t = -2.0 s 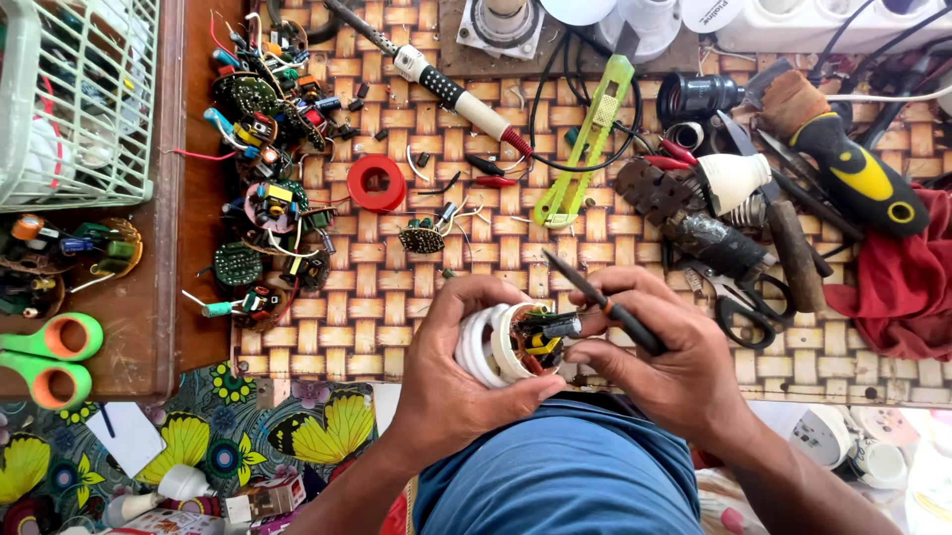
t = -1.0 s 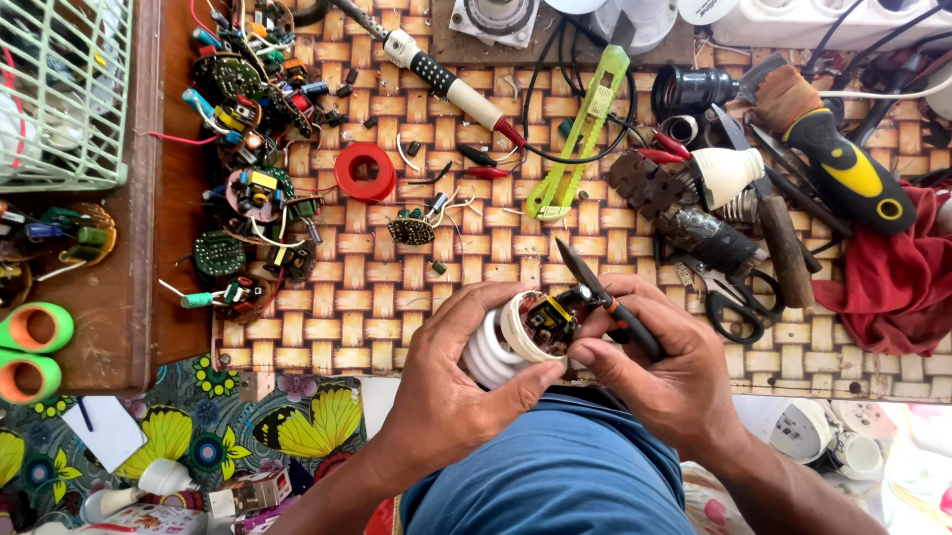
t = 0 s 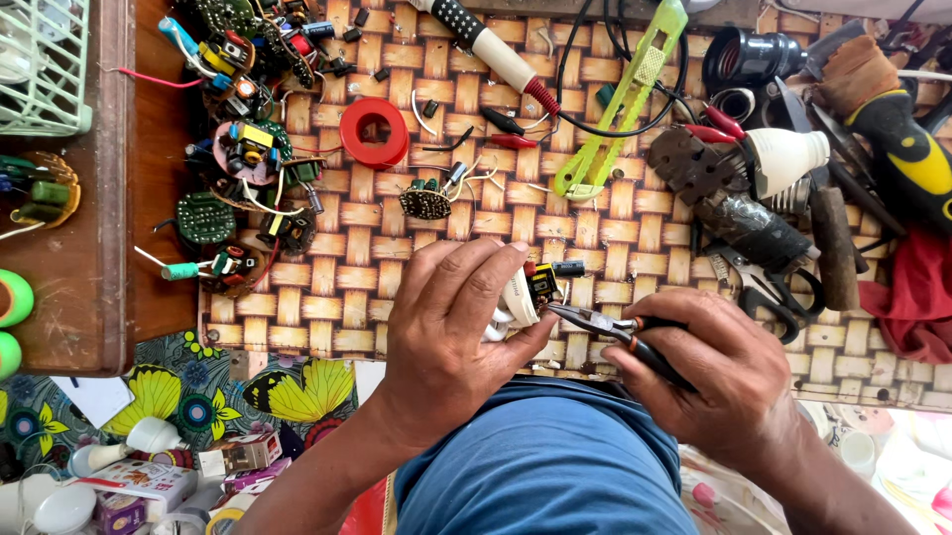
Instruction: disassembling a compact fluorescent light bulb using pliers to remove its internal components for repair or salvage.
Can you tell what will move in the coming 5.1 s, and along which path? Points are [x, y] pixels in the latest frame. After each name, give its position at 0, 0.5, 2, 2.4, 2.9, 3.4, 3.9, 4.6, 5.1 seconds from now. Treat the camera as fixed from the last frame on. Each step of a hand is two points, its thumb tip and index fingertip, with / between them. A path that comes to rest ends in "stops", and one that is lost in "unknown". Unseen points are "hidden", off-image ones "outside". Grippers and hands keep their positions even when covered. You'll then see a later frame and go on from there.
white spiral CFL bulb with exposed circuit board: [519, 294] [524, 298] [532, 294] [539, 296] [535, 300] [528, 300] [530, 302] stops
left hand: [555, 304]/[522, 254] [563, 311]/[529, 257] [567, 308]/[536, 252] [569, 310]/[545, 257] [561, 313]/[543, 263] [546, 311]/[534, 263] [552, 315]/[533, 266] [551, 322]/[533, 268] [555, 325]/[536, 274]
right hand: [609, 354]/[635, 345] [614, 350]/[634, 345] [614, 351]/[638, 353] [624, 350]/[631, 367] [625, 353]/[629, 375] [614, 351]/[639, 360] [621, 354]/[630, 352] [622, 355]/[638, 361] [623, 358]/[640, 356]

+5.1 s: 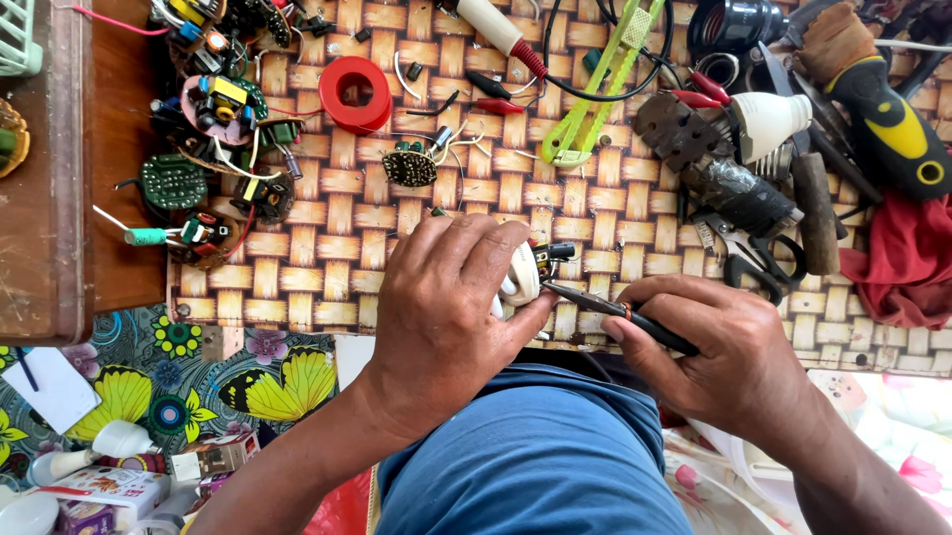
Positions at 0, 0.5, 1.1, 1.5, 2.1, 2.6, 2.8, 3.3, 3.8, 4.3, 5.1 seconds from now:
black-handled needle-nose pliers: [620, 311] [622, 313] [613, 318] [620, 321] [614, 314] [618, 329] [617, 316] [615, 332] [632, 305] [582, 298] [583, 272]
left hand: [544, 292]/[525, 236] [549, 298]/[532, 242] [540, 274]/[530, 236] [545, 273]/[531, 234] [542, 279]/[530, 235] [544, 269]/[530, 235] [545, 273]/[531, 235] [546, 266]/[530, 229] [548, 274]/[528, 228] [574, 301]/[547, 243] [565, 283]/[541, 250]
right hand: [613, 324]/[630, 322] [611, 330]/[628, 329] [613, 325]/[623, 370] [611, 331]/[631, 341] [598, 322]/[651, 346] [604, 341]/[653, 362] [603, 326]/[649, 352] [597, 344]/[644, 363] [622, 322]/[630, 326] [564, 314]/[584, 306] [572, 285]/[594, 299]

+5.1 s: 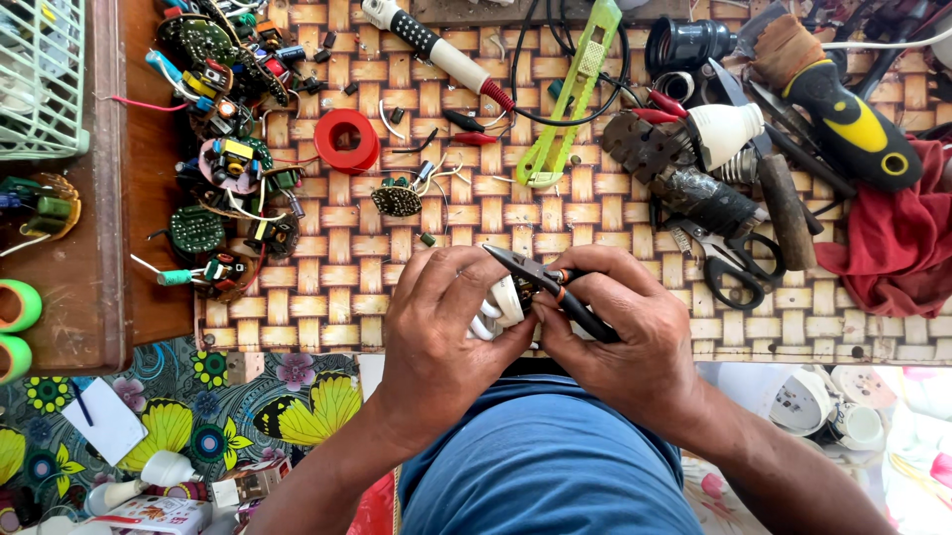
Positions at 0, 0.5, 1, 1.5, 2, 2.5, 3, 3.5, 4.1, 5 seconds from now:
white spiral CFL bulb with exposed circuit board: [506, 300] [503, 298] [502, 292] [498, 299] [487, 303] [491, 302] [493, 304] [506, 297] [504, 275] [472, 258]
black-handled needle-nose pliers: [555, 285] [552, 293] [558, 278] [597, 283] [613, 337] [596, 334] [592, 340] [599, 332] [598, 316] [559, 322]
left hand: [537, 297]/[511, 268] [532, 299]/[511, 257] [534, 297]/[507, 258] [537, 321]/[516, 256] [525, 322]/[503, 260] [511, 318]/[502, 257] [512, 317]/[500, 262] [527, 314]/[521, 267] [527, 288]/[512, 236] [500, 246]/[459, 222]
right hand: [545, 298]/[567, 310] [544, 307]/[565, 319] [546, 291]/[571, 304] [573, 303]/[580, 296] [603, 364]/[624, 350] [585, 359]/[604, 341] [585, 363]/[626, 365] [598, 340]/[609, 379] [606, 316]/[653, 362] [553, 334]/[582, 360]

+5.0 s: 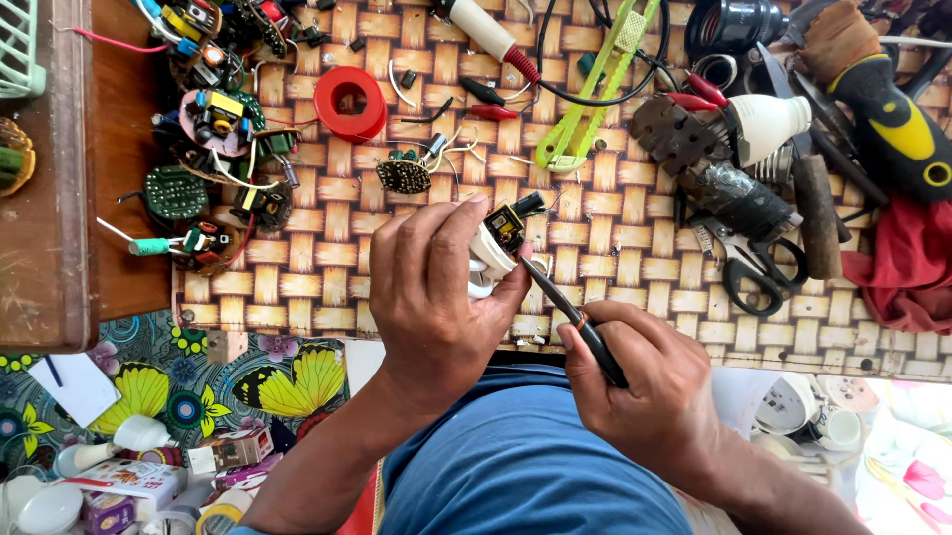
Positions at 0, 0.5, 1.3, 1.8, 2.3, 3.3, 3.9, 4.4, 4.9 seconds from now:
black-handled needle-nose pliers: [576, 318] [576, 312] [594, 299] [592, 286] [596, 286] [605, 299] [562, 258] [561, 255] [583, 250]
left hand: [522, 233]/[480, 204] [518, 225]/[474, 194] [517, 241]/[488, 193] [521, 243]/[489, 193] [528, 244]/[496, 199] [531, 246]/[485, 195] [532, 255]/[496, 199] [541, 258]/[506, 195] [543, 260]/[510, 197]
right hand: [569, 332]/[597, 360] [566, 328]/[597, 343] [579, 315]/[620, 330] [575, 301]/[616, 313] [582, 302]/[621, 316] [601, 322]/[607, 311] [542, 278]/[565, 273] [541, 267]/[555, 268] [550, 272]/[559, 263]

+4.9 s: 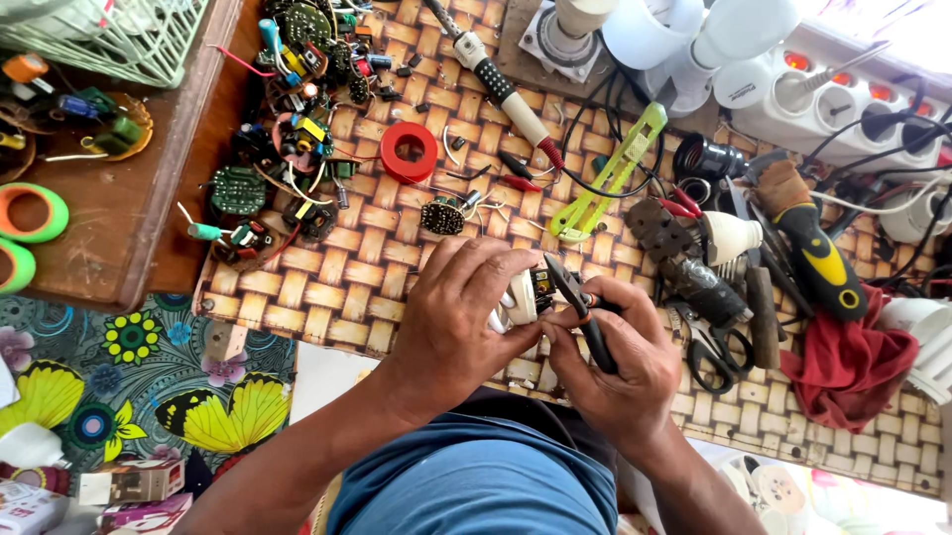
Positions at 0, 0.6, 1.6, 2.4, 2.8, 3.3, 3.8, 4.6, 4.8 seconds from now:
white spiral CFL bulb with exposed circuit board: [522, 294] [513, 297] [526, 299] [524, 293] [532, 291] [526, 287] [532, 289] [531, 293] [509, 277]
black-handled needle-nose pliers: [583, 308] [579, 331] [583, 325] [575, 316] [571, 320] [574, 313] [584, 306] [680, 343] [701, 296]
left hand: [548, 311]/[534, 252] [544, 310]/[532, 255] [561, 311]/[536, 259] [552, 304]/[533, 254] [558, 310]/[536, 256] [558, 303]/[530, 250] [561, 312]/[536, 254] [568, 309]/[533, 253] [556, 298]/[514, 233]
right hand: [552, 321]/[561, 315] [553, 339]/[576, 339] [557, 335]/[587, 341] [554, 323]/[573, 331] [554, 329]/[566, 324] [558, 319]/[571, 326] [559, 312]/[578, 321] [633, 342]/[631, 341] [672, 316]/[685, 307]

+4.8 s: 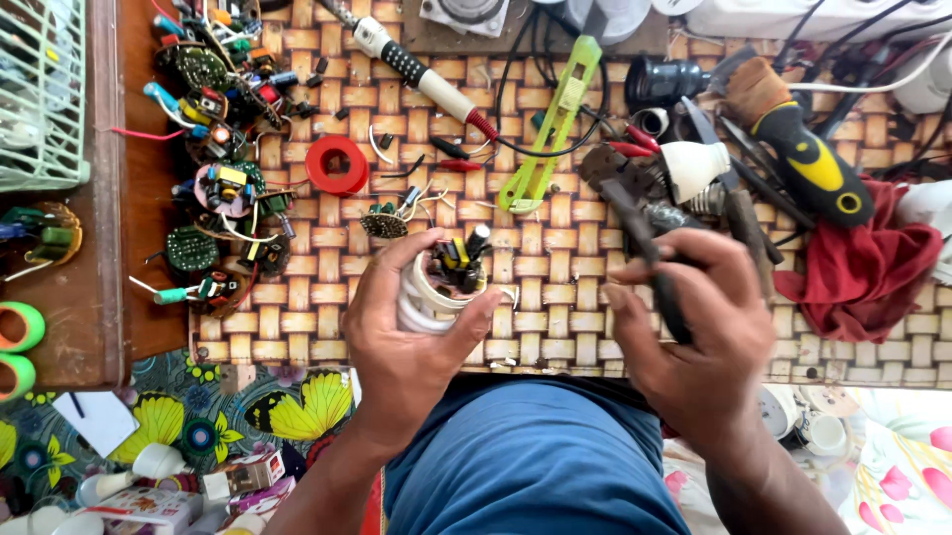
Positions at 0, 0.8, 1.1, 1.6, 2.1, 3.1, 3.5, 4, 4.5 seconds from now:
white spiral CFL bulb with exposed circuit board: [442, 284] [532, 276] [538, 278] [530, 306] [511, 303] [517, 323] [519, 324] [524, 326] [518, 317]
black-handled needle-nose pliers: [649, 256] [576, 264] stops
wooden-handled knife: [735, 193] [750, 178] [798, 182] [739, 299] [693, 343] [768, 312] [766, 310] [761, 324] [723, 320]
left hand: [495, 293]/[438, 238] [583, 302]/[549, 229] [589, 317]/[547, 233] [592, 329]/[541, 262] [567, 306]/[508, 259] [566, 355]/[535, 273] [567, 355]/[537, 274] [567, 349]/[539, 279] [566, 339]/[532, 267]
right hand: [619, 285]/[633, 272] [746, 211]/[764, 175] [801, 218]/[812, 157] [683, 354]/[638, 313] [661, 349]/[600, 305] [683, 330]/[614, 292] [666, 330]/[611, 294] [638, 337]/[609, 300] [645, 333]/[599, 291]

